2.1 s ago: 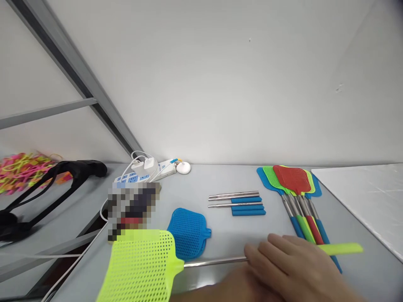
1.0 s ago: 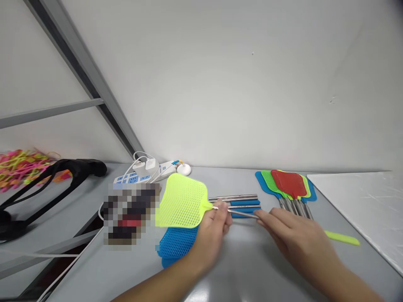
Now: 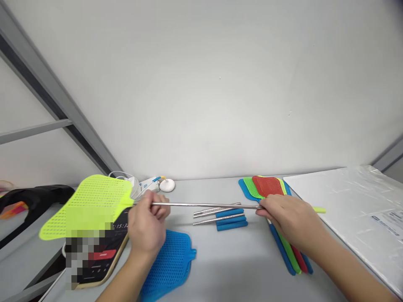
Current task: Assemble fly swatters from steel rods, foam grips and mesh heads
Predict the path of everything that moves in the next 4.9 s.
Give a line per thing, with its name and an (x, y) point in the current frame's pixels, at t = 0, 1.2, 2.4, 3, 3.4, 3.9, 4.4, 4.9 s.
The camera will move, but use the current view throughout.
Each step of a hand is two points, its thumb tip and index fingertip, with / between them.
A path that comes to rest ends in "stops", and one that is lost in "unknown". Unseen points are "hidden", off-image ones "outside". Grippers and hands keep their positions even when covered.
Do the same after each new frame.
lime green fly swatter: (186, 205) (161, 237) (149, 206) (138, 200) (138, 202) (173, 204) (202, 214) (246, 208)
left hand: (153, 189)/(150, 215) (210, 221)/(207, 251) (169, 194)/(167, 214) (163, 186)/(157, 209) (162, 187)/(159, 210) (165, 192)/(171, 214) (187, 203)/(183, 229) (175, 195)/(177, 220)
right hand: (260, 209)/(270, 217) (240, 232)/(249, 238) (255, 214)/(258, 213) (255, 209)/(268, 215) (261, 206)/(274, 212) (269, 203)/(275, 200) (269, 208)/(272, 211) (269, 206)/(283, 217)

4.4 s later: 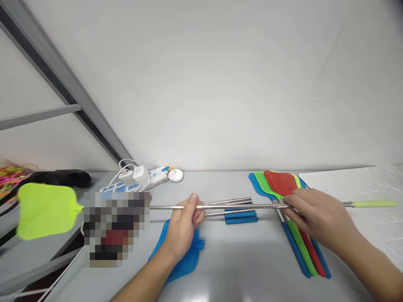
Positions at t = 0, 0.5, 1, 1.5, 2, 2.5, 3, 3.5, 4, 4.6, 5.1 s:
lime green fly swatter: (211, 206) (259, 204) (262, 213) (264, 207) (254, 230) (245, 209) (236, 211) (247, 230) (210, 210) (208, 227) (214, 248)
left hand: (196, 195)/(192, 221) (183, 186)/(186, 211) (186, 190)/(204, 196) (151, 192)/(169, 186) (185, 210)/(206, 215) (142, 190)/(164, 187) (147, 193)/(163, 195) (180, 209)/(206, 212) (136, 191)/(156, 185) (171, 208)/(193, 200) (197, 226)/(238, 223)
right hand: (284, 206)/(288, 208) (285, 203)/(299, 216) (265, 217)/(277, 222) (279, 211)/(280, 209) (261, 234)/(262, 233) (273, 216)/(285, 221) (299, 227)/(312, 224) (270, 243)/(292, 251) (279, 224)/(279, 221) (257, 243)/(268, 253) (233, 266)/(251, 296)

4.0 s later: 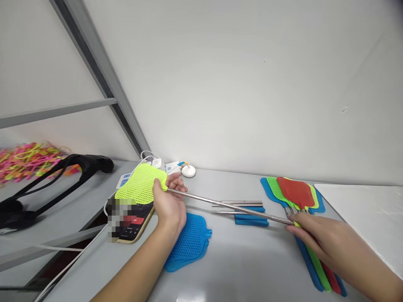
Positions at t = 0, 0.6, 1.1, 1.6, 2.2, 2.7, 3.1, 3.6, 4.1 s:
lime green fly swatter: (224, 205) (222, 220) (227, 240) (269, 186) (307, 208) (302, 209) (301, 209) (302, 209) (299, 212)
left hand: (157, 179)/(174, 175) (189, 197)/(209, 193) (212, 217)/(251, 220) (233, 208)/(246, 216) (226, 202)/(230, 215) (224, 203)/(229, 215) (223, 202)/(228, 215) (221, 202)/(228, 216) (251, 240)/(254, 237)
right hand: (292, 229)/(292, 226) (268, 243)/(279, 255) (244, 260)/(260, 292) (279, 218)/(269, 223) (316, 227)/(320, 237) (310, 225)/(309, 223) (310, 227)/(308, 220) (309, 227)/(304, 216) (285, 228)/(284, 218)

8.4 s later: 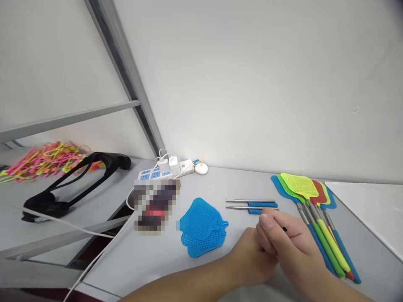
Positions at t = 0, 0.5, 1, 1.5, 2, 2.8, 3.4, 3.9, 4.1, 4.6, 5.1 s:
telescopic steel rod: (277, 229) (271, 229) (272, 227) (271, 223) (284, 237) (278, 238) (261, 246) (259, 246) (259, 245) (282, 229) (279, 224)
blue foam grip: hidden hidden hidden hidden (268, 246) (289, 247) (273, 254) (270, 253) (271, 254) (300, 240) (299, 219)
blue mesh swatter head: (201, 220) (201, 220) (201, 220) (201, 220) (201, 220) (201, 220) (207, 223) (211, 222) (211, 220) (215, 252) (230, 268)
right hand: (260, 215)/(275, 248) (252, 214)/(268, 243) (255, 215)/(268, 241) (262, 221)/(266, 243) (272, 236)/(260, 236) (276, 244)/(270, 243) (261, 250)/(256, 252) (259, 250)/(257, 255) (259, 250)/(257, 256) (281, 235)/(274, 233) (292, 222)/(280, 221)

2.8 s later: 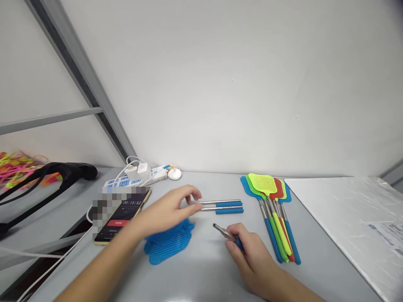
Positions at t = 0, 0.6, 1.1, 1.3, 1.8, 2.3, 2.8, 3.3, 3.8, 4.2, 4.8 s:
telescopic steel rod: (232, 237) (220, 247) (218, 248) (219, 247) (236, 228) (236, 224) (235, 232) (229, 242) (242, 219) (247, 217) (248, 223)
blue foam grip: (240, 244) (230, 253) (227, 253) (229, 253) (249, 236) (251, 217) (249, 225) hidden hidden hidden hidden
blue mesh swatter head: (170, 233) (174, 231) (179, 229) (179, 227) (173, 259) (189, 274) (182, 276) (189, 242) (195, 213) (206, 209) (207, 210)
left hand: (199, 206)/(200, 204) (180, 242)/(187, 215) (183, 237)/(188, 218) (182, 238)/(184, 217) (196, 221)/(184, 234) (224, 243)/(203, 244) (221, 244)/(204, 250) (220, 248)/(202, 249) (193, 188)/(188, 174) (213, 212)/(217, 208) (213, 215)/(218, 217)
right hand: (228, 243)/(226, 243) (219, 250)/(217, 253) (217, 251)/(217, 257) (217, 251)/(217, 257) (234, 233)/(230, 232) (246, 220)/(237, 220) (248, 230)/(233, 228) (236, 242)/(229, 240) (242, 223)/(240, 217) (250, 222)/(247, 215) (247, 227)/(244, 224)

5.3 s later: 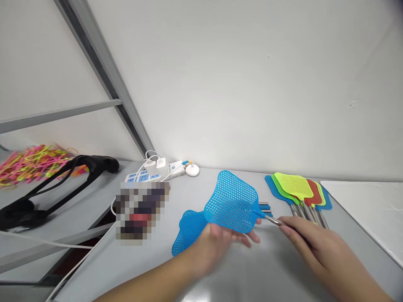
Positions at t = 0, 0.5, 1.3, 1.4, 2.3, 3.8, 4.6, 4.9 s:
telescopic steel rod: (283, 226) (265, 235) (234, 238) (234, 241) (241, 189) (226, 191) (189, 197) (189, 192)
blue foam grip: hidden hidden hidden hidden (325, 202) (350, 220) (339, 217) (317, 200)
blue mesh swatter head: (232, 204) (205, 206) (126, 223) (122, 225) (124, 171) (103, 159) (80, 182) (86, 187)
left hand: (219, 221)/(251, 217) (235, 215)/(244, 222) (243, 222)/(238, 250) (250, 233)/(238, 260) (192, 168)/(186, 190) (201, 174)/(194, 193) (219, 191)/(208, 216) (214, 185)/(204, 209)
right hand: (285, 232)/(276, 227) (268, 240)/(268, 245) (266, 243)/(266, 249) (266, 249)/(264, 251) (314, 202)/(312, 201) (292, 213)/(295, 214) (286, 211)/(291, 217) (309, 203)/(308, 199)

